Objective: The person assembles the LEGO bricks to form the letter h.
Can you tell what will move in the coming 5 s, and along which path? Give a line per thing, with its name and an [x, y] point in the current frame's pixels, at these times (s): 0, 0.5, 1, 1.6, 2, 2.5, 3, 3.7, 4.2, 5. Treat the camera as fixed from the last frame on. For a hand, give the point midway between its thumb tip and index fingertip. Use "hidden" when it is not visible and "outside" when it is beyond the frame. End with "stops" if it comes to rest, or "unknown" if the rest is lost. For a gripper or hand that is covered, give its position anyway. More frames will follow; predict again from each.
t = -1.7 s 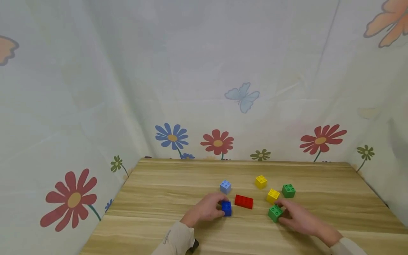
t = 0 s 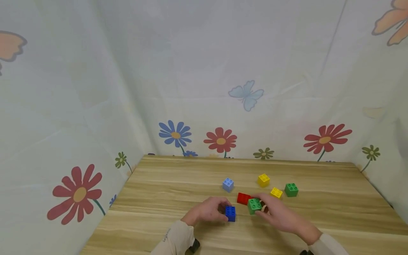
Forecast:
dark blue square brick: [231, 214] [231, 214] [231, 214] [231, 216] [232, 217] [232, 217] [232, 218] [233, 217] [233, 218] [217, 211]
green square brick: [254, 205] [244, 203] [238, 205] [234, 205] [231, 206] [232, 206] [232, 207] [232, 207] [232, 206] [216, 201]
left hand: [226, 212] [225, 212] [226, 212] [225, 212] [226, 211] [227, 211] [227, 211] [226, 213] [228, 212] [212, 205]
right hand: [247, 202] [237, 200] [232, 203] [228, 204] [226, 204] [225, 204] [225, 204] [226, 206] [226, 204] [244, 200]

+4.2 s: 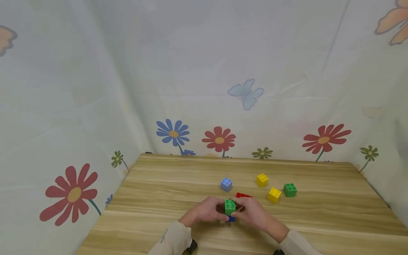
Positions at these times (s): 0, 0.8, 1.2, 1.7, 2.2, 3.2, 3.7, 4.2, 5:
dark blue square brick: [231, 218] [215, 212] [200, 207] [191, 204] stops
green square brick: [230, 207] [214, 201] [198, 196] [190, 193] stops
light blue square brick: [226, 184] [226, 184] [226, 184] [226, 184] [226, 184] [226, 185] [226, 185] [226, 188] [224, 194]
yellow square brick: [274, 195] [274, 195] [274, 195] [274, 195] [274, 195] [275, 196] [274, 197] [274, 198] [265, 194]
left hand: [226, 212] [210, 205] [196, 200] [187, 196] [196, 183] [223, 182] [223, 181] [223, 186] [219, 191]
right hand: [224, 204] [243, 200] [262, 196] [281, 189] [286, 189] [270, 191] [266, 192] [266, 194] [256, 190]

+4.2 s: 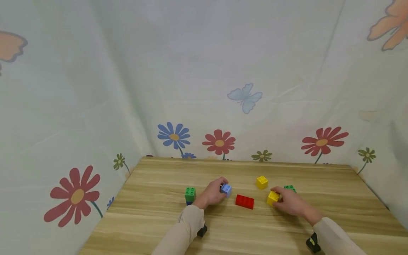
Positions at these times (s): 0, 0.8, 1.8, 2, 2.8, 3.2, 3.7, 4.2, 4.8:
light blue square brick: [226, 190] [225, 195] [228, 198] [228, 198] [229, 201] stops
yellow square brick: [273, 198] [265, 194] [237, 190] [233, 190] [230, 191] stops
left hand: [223, 188] [220, 193] [223, 195] stops
right hand: [266, 196] [256, 191] [231, 188] [229, 188] [225, 189] stops

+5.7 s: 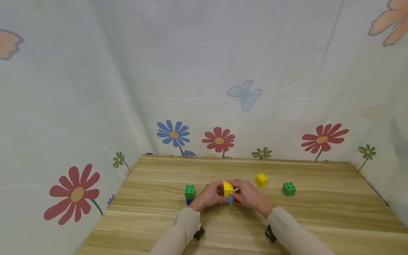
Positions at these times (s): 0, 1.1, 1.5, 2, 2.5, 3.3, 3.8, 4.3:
dark blue square brick: [189, 202] [189, 202] [189, 202] [189, 202] [191, 203] [193, 204] [200, 208] [208, 213]
green square brick: [190, 192] [190, 192] [190, 192] [190, 192] [190, 192] [191, 192] [199, 196] [208, 201]
red rectangular brick: [237, 200] [237, 200] [237, 200] [237, 200] [244, 200] [244, 200] [248, 200] [248, 203]
left hand: [223, 194] [217, 185] [208, 183] [196, 186] [190, 189] [192, 193] [199, 196] [207, 202]
right hand: [223, 187] [235, 185] [241, 191] [241, 195] [239, 197] [239, 196] [242, 198] [243, 199]

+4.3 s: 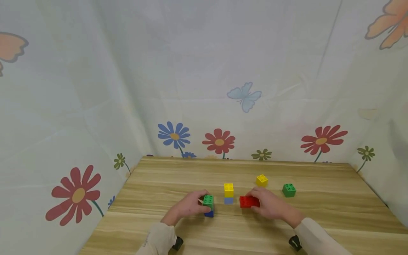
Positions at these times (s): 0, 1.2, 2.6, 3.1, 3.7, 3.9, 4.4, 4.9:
dark blue square brick: [209, 214] [226, 225] [233, 225] stops
green square brick: [208, 202] [226, 211] [233, 218] stops
red rectangular brick: [249, 202] [243, 207] [240, 208] stops
left hand: [208, 203] [225, 211] [231, 213] stops
right hand: [243, 200] [236, 205] [230, 207] stops

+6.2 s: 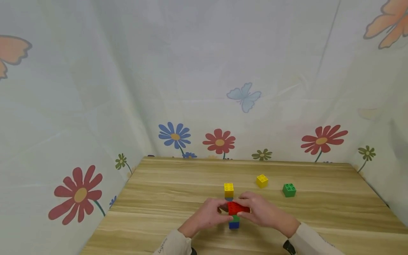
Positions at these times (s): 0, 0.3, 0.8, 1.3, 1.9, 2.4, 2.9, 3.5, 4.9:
light blue square brick: [229, 199] [229, 199] [229, 199] [229, 199] [229, 199] [229, 199] [229, 199] [231, 198] [247, 201]
yellow square brick: [229, 190] [229, 190] [229, 190] [229, 190] [229, 190] [229, 190] [229, 190] [229, 189] [247, 194]
right hand: [230, 206] [230, 207] [231, 207] [231, 207] [231, 207] [231, 207] [234, 191] [227, 186] [241, 194]

